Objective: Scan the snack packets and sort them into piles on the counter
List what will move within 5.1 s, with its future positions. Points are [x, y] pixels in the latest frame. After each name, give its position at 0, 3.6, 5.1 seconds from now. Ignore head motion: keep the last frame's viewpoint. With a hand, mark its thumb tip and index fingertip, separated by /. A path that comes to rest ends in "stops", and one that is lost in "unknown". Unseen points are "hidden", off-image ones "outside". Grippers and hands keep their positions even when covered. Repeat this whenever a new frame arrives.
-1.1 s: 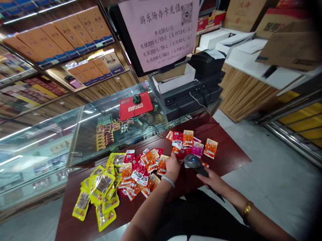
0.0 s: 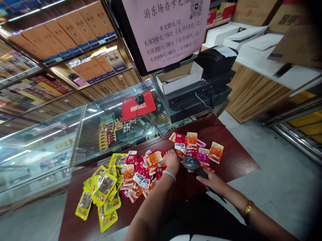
handheld barcode scanner: [194, 166] [182, 161] [182, 165]
red snack packet: hidden [182, 151] [161, 159]
left hand: [179, 157]/[174, 153] [154, 163]/[151, 163] [161, 168]/[156, 166]
right hand: [196, 176]/[193, 169] [185, 171]/[183, 167] [185, 176]/[183, 170]

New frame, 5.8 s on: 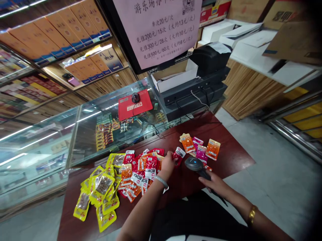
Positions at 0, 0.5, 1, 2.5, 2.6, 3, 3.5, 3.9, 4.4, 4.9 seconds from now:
handheld barcode scanner: [196, 166] [182, 168] [192, 162] [198, 161] [199, 160] [195, 158] [182, 165] [203, 169] [202, 165] [190, 164]
magenta snack packet: [197, 142] [197, 142] [197, 142] [197, 142] [197, 142] [197, 142] [197, 142] [197, 142] [183, 146] [165, 150]
orange snack packet: hidden hidden hidden [186, 140] [186, 141] [181, 145] [177, 148] [171, 154] stops
red snack packet: [179, 156] [167, 156] [164, 151] hidden hidden hidden hidden hidden hidden hidden
left hand: [177, 158]/[175, 155] [162, 157]/[163, 155] [167, 149]/[162, 146] [177, 145]/[174, 143] [180, 141]/[180, 141] [176, 145]/[177, 145] unknown
right hand: [198, 177]/[197, 173] [186, 179]/[183, 172] [195, 173]/[192, 168] [198, 171]/[196, 166] [200, 171]/[198, 165] [196, 169]/[194, 164] [186, 177]/[185, 171] [204, 180]/[203, 173] [203, 176]/[201, 169] [193, 176]/[191, 170]

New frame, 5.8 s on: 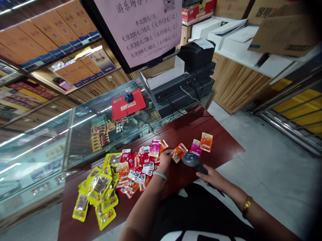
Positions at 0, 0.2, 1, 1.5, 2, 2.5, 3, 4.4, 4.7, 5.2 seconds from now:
handheld barcode scanner: [194, 161] [185, 165] [198, 165] [202, 157] [191, 158] [215, 158] [204, 151] [189, 165] [193, 160] [186, 151]
orange snack packet: [206, 142] [206, 142] [206, 142] [206, 142] [206, 142] [206, 142] [190, 145] [153, 153] stops
magenta snack packet: [196, 148] [196, 148] [196, 148] [188, 149] [164, 150] [173, 153] [173, 153] [173, 153] [172, 157] [172, 148]
orange snack packet: [179, 153] [173, 151] [161, 150] [161, 150] [161, 150] [161, 150] [161, 150] hidden hidden hidden
left hand: [176, 151]/[175, 151] [169, 151]/[170, 150] [191, 149]/[185, 145] [187, 154]/[183, 151] [168, 155]/[162, 150] [206, 144]/[198, 138] [187, 151]/[185, 148] [171, 160]/[169, 154] [169, 160]/[170, 157] [174, 156]/[172, 152]
right hand: [195, 173]/[195, 168] [188, 177]/[187, 171] [200, 176]/[198, 170] [202, 168]/[202, 162] [194, 167]/[192, 162] [214, 168]/[212, 165] [205, 160]/[203, 156] [190, 178]/[191, 173] [195, 172]/[195, 163] [187, 159]/[187, 156]

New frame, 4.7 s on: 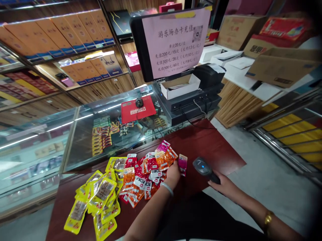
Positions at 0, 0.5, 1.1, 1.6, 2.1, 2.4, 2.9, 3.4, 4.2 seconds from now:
handheld barcode scanner: [204, 169] [196, 159] [197, 157] [194, 160] [197, 159] [193, 161] [189, 160] [193, 155] [188, 160]
orange snack packet: [161, 159] [161, 159] [159, 156] [178, 150] [186, 143] [199, 139] stops
magenta snack packet: [183, 164] [187, 154] [202, 144] stops
orange snack packet: hidden hidden hidden hidden hidden hidden [172, 153] [177, 151] [186, 147]
left hand: [177, 168]/[177, 164] [183, 164]/[180, 160] [173, 160]/[168, 153] [178, 150]/[174, 151] [184, 147]/[182, 147] [172, 159]/[164, 153] [171, 161]/[164, 156] unknown
right hand: [208, 181]/[206, 172] [199, 168]/[197, 164] [200, 166]/[197, 161] [196, 169]/[193, 163] [199, 167]/[196, 162] [197, 170]/[193, 165] [194, 168]/[189, 162] [196, 163]/[193, 159] [192, 168]/[188, 161]

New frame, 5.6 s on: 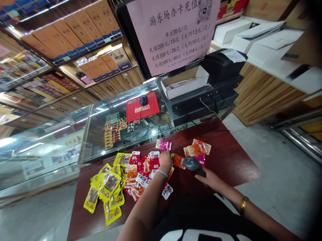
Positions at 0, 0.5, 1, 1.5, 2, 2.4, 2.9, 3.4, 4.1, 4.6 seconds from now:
handheld barcode scanner: [193, 165] [187, 167] [190, 164] [191, 163] [189, 165] [192, 168] [192, 169] [191, 168] [185, 170] [185, 171]
magenta snack packet: [164, 145] [164, 145] [165, 144] [166, 144] [174, 149] [192, 159] stops
orange snack packet: [178, 161] [177, 156] [208, 160] stops
right hand: [195, 176]/[193, 169] [190, 177]/[187, 166] [193, 175]/[191, 167] [193, 172]/[191, 166] [190, 175]/[189, 166] [193, 179]/[192, 170] [194, 181]/[192, 172] [193, 179]/[192, 171] [188, 181]/[187, 174] [187, 181]/[186, 174]

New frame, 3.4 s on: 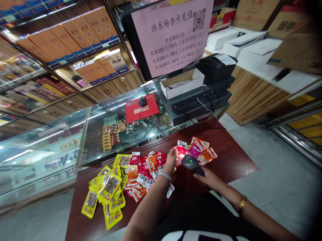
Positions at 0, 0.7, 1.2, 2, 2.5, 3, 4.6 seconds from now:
handheld barcode scanner: [192, 164] [185, 166] [185, 167] [185, 161] [185, 165] [187, 162] [187, 165]
right hand: [193, 174]/[192, 167] [189, 177]/[187, 171] [188, 177]/[186, 171] [187, 171]/[185, 163] [188, 175]/[186, 168] [189, 172]/[187, 164] [190, 175]/[188, 169]

